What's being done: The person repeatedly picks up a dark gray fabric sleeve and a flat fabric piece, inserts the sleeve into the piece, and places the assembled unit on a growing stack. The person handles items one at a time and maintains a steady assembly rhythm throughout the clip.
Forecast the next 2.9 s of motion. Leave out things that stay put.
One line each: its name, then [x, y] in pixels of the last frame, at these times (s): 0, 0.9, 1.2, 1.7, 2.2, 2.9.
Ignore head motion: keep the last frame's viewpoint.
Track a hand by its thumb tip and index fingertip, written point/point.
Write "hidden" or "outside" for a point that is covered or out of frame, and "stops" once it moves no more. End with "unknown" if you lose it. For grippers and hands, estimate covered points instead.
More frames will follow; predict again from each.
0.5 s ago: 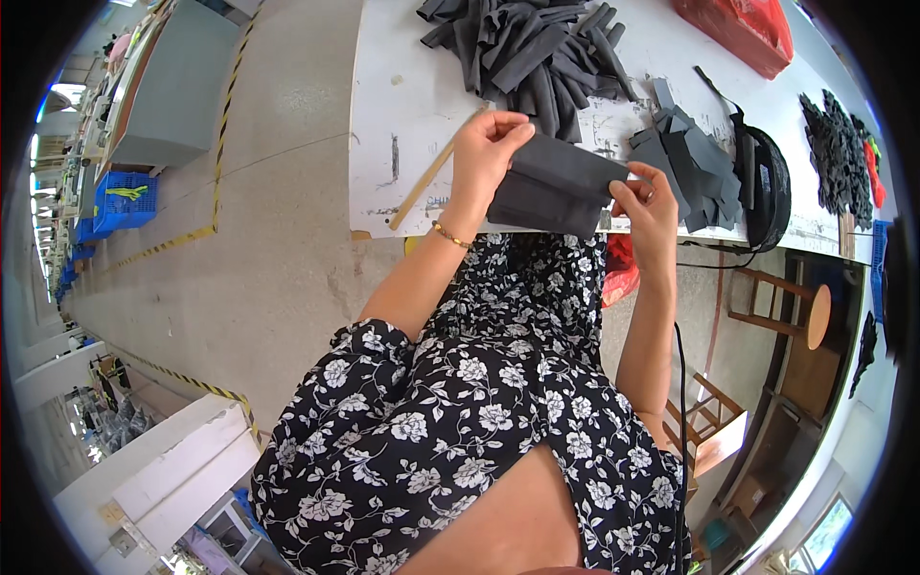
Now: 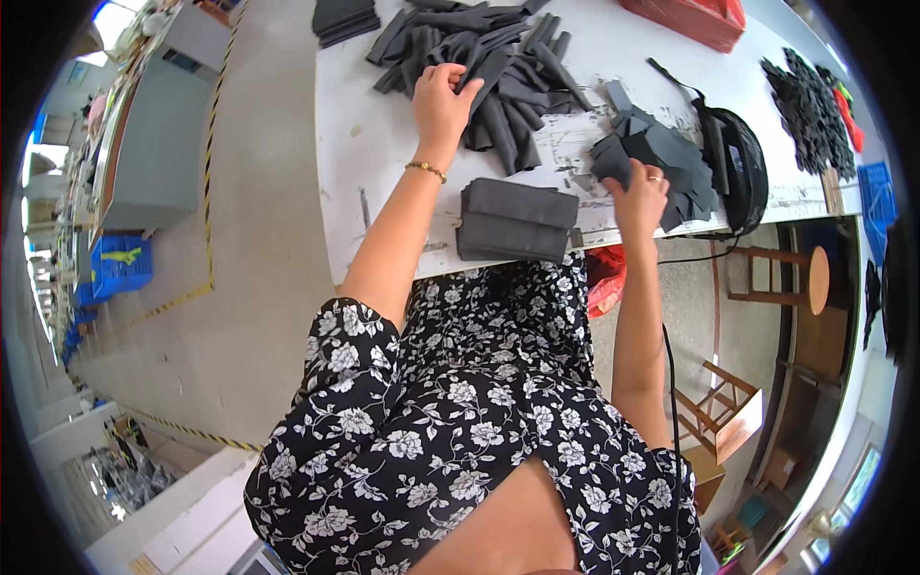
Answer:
dark gray fabric sleeve: [486, 75] [442, 111] [453, 121] [467, 127] [472, 126] [432, 114]
flat dark fabric piece: [612, 161] [602, 151] [530, 176] [525, 162] [535, 158] [524, 168]
left hand: [476, 83]/[461, 79] [447, 104]/[464, 103] [455, 111]/[472, 112] [474, 118]/[486, 119] [481, 120]/[493, 117] [479, 127]/[487, 110]
right hand: [618, 180]/[638, 165] [603, 163]/[620, 145] [524, 192]/[539, 165] [528, 177]/[536, 153] [536, 171]/[542, 144] [511, 182]/[529, 138]

